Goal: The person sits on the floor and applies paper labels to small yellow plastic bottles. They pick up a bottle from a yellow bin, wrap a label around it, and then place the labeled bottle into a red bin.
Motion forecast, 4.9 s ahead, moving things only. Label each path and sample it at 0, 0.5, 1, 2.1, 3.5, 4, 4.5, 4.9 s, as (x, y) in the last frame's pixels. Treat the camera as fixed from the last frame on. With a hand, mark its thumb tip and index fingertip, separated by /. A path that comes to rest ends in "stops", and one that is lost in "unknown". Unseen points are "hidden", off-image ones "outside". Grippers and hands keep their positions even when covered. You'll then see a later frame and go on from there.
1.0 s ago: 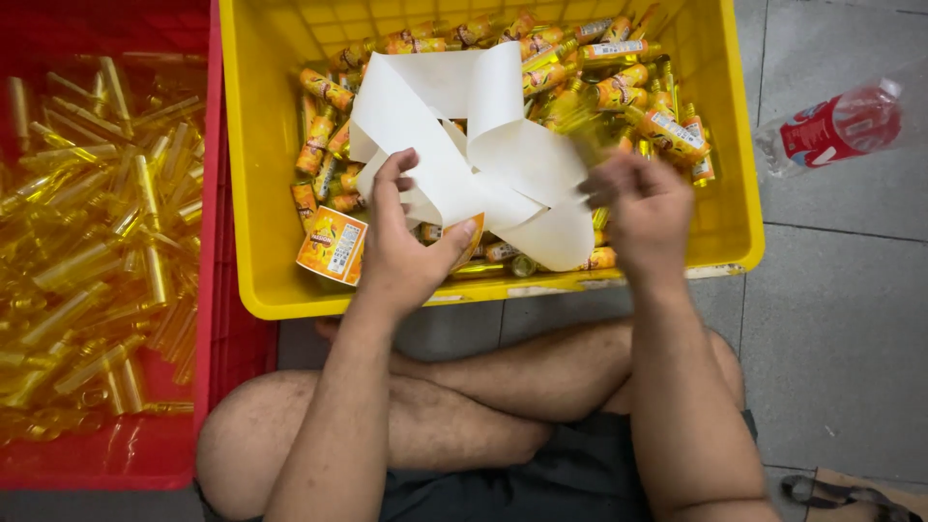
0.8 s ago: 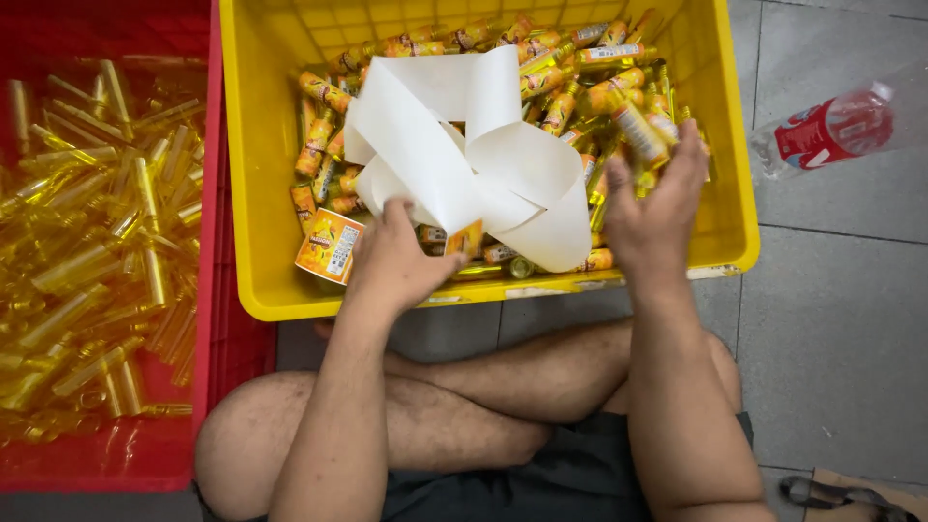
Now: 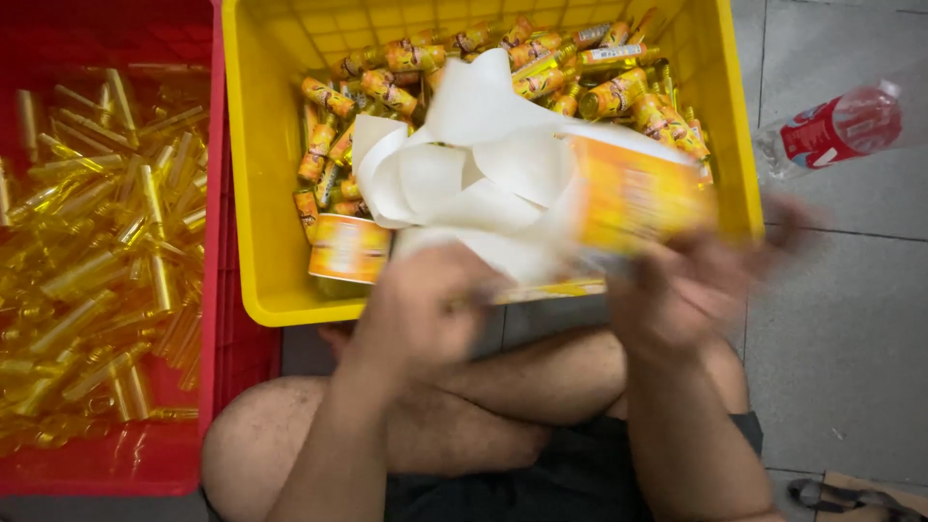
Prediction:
white backing strip with orange labels: (471, 181) (445, 194) (454, 188) (445, 171) stops
orange Passion label: (635, 196) (514, 188) (487, 245) (295, 306) (569, 207) (548, 229) (540, 237) (554, 250)
translucent yellow plastic bottle: hidden hidden hidden hidden (436, 190) (487, 207) (489, 209) (471, 199)
left hand: (481, 302)/(500, 293) (485, 270)/(486, 246) (485, 281)/(498, 263) (282, 333)/(223, 280) (420, 212)/(419, 157) (470, 224)/(474, 185) (474, 228)/(480, 187) (457, 215)/(460, 175)
right hand: (642, 242)/(643, 248) (526, 228)/(571, 172) (513, 258)/(498, 242) (335, 309)/(340, 316) (597, 212)/(599, 214) (562, 218)/(565, 229) (559, 230)/(557, 226) (568, 251)/(595, 272)

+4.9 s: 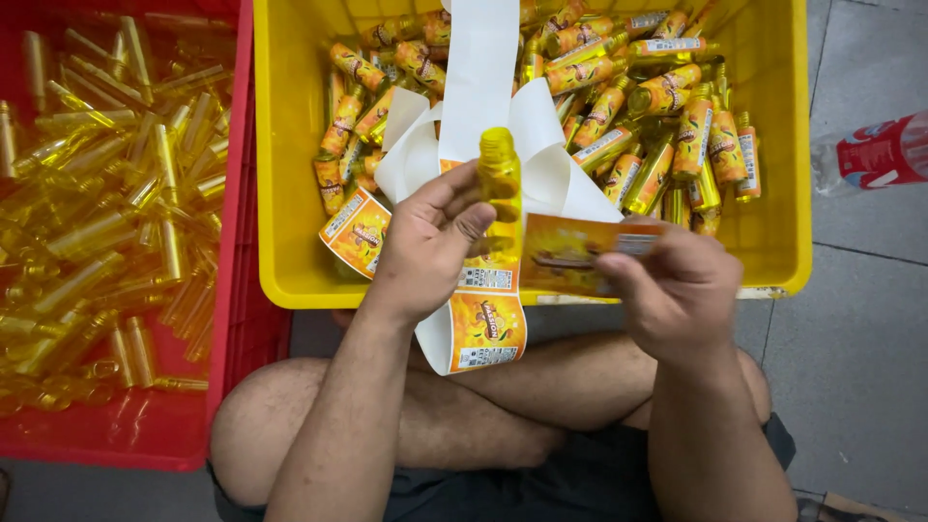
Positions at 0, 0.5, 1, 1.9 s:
orange Passion label: (587, 257) (567, 253) stops
translucent yellow plastic bottle: (500, 193) (523, 212) (523, 219) (525, 235)
left hand: (484, 210)/(490, 166) (504, 231)/(514, 179) (504, 235)/(516, 184) (532, 297)/(550, 211)
right hand: (603, 260)/(629, 284) (589, 253)/(588, 249) (590, 250)/(590, 244) (602, 239)/(585, 255)

